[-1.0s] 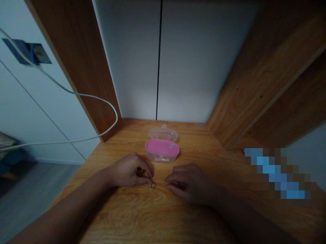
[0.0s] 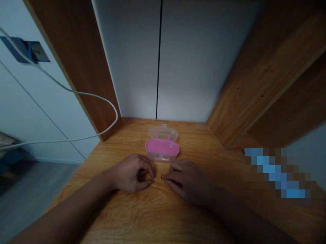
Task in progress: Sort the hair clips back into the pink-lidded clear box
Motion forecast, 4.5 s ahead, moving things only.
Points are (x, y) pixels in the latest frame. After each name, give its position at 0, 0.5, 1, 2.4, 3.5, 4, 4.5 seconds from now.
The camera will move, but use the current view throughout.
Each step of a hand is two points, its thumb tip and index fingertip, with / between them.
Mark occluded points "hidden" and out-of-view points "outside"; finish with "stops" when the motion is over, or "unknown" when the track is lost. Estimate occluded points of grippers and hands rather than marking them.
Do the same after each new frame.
small pale hair clip: (153, 181) (153, 184) (161, 184) (160, 168) stops
left hand: (149, 183)/(153, 182) (151, 187)/(157, 189) (165, 190)/(164, 190) (161, 171)/(156, 170) (161, 169)/(163, 165) (160, 170)/(162, 165) (160, 175)/(158, 166)
right hand: (167, 181)/(165, 181) (168, 180)/(167, 181) (166, 189)/(162, 185) (174, 171)/(176, 170) (175, 168)/(174, 165) (174, 171)/(176, 169) (177, 171)/(174, 169)

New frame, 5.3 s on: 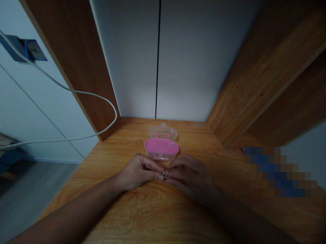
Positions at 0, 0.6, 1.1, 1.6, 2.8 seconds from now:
small pale hair clip: (165, 175) (161, 170) (159, 166) (159, 165) (160, 162)
left hand: (165, 180)/(166, 175) (164, 172)/(161, 173) (162, 169)/(159, 168) (160, 167)/(158, 166) (160, 163)/(162, 170)
right hand: (166, 181)/(166, 175) (185, 160)/(186, 156) (232, 145)/(236, 144) (242, 139)/(244, 138) (162, 165)/(163, 162)

